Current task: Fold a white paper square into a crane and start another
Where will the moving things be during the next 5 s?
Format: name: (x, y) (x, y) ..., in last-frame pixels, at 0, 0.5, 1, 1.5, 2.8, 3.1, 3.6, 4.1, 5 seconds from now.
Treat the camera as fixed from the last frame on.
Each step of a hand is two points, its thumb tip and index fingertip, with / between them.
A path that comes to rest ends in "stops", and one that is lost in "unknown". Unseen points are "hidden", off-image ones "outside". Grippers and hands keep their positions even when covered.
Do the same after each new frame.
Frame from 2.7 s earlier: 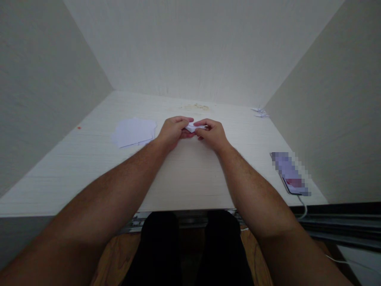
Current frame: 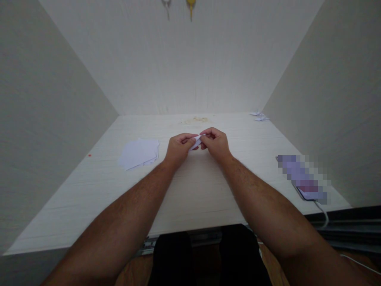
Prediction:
left hand: (200, 138)/(198, 137) (197, 138)/(197, 135) (198, 138)/(198, 136) (201, 145)/(200, 131) (200, 142)/(197, 131) (197, 136)/(194, 132) (197, 135)/(193, 138) stops

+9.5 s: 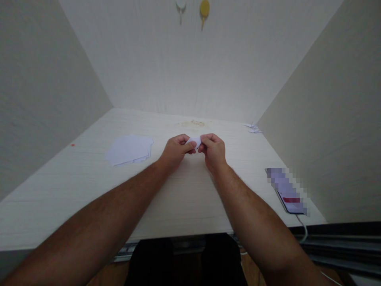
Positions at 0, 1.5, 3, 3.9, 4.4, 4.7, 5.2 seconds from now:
left hand: (198, 144)/(192, 146) (195, 137)/(190, 143) (193, 144)/(192, 137) (192, 145)/(188, 142) (192, 142)/(187, 140) (191, 141)/(187, 137) (195, 142)/(189, 142)
right hand: (201, 136)/(202, 139) (193, 141)/(197, 144) (193, 143)/(197, 142) (195, 145)/(196, 144) (196, 145)/(194, 143) (196, 141)/(199, 139) (194, 141)/(196, 141)

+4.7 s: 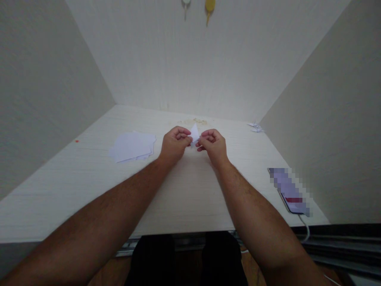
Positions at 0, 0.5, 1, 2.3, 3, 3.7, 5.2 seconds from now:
left hand: (193, 139)/(189, 135) (197, 140)/(191, 140) (197, 140)/(193, 141) (196, 142)/(192, 143) (195, 140)/(191, 143) (194, 138)/(189, 139) (195, 138)/(190, 140)
right hand: (198, 139)/(201, 137) (196, 139)/(199, 139) (196, 140)/(198, 141) (194, 141)/(198, 144) (195, 141)/(199, 144) (194, 142)/(200, 138) (198, 142)/(198, 139)

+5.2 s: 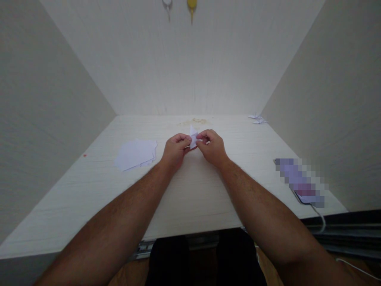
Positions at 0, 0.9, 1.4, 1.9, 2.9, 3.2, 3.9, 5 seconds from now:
left hand: (194, 138)/(189, 141) (196, 139)/(194, 140) (200, 144)/(197, 137) (199, 142)/(198, 137) (196, 144)/(197, 136) (191, 145)/(195, 136) (192, 144)/(197, 135) (196, 146)/(200, 137)

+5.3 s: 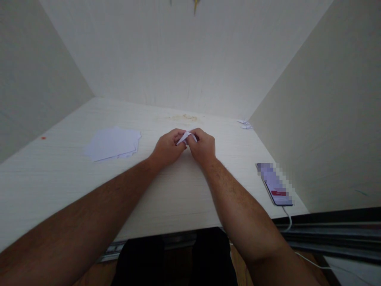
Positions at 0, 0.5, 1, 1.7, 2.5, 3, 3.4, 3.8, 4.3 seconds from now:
left hand: (187, 144)/(190, 135) (182, 142)/(190, 137) (179, 143)/(187, 138) (181, 143)/(187, 133) (184, 140)/(187, 138) (189, 143)/(189, 139) (187, 142)/(189, 139) (186, 140)/(186, 133) (185, 135)/(184, 136)

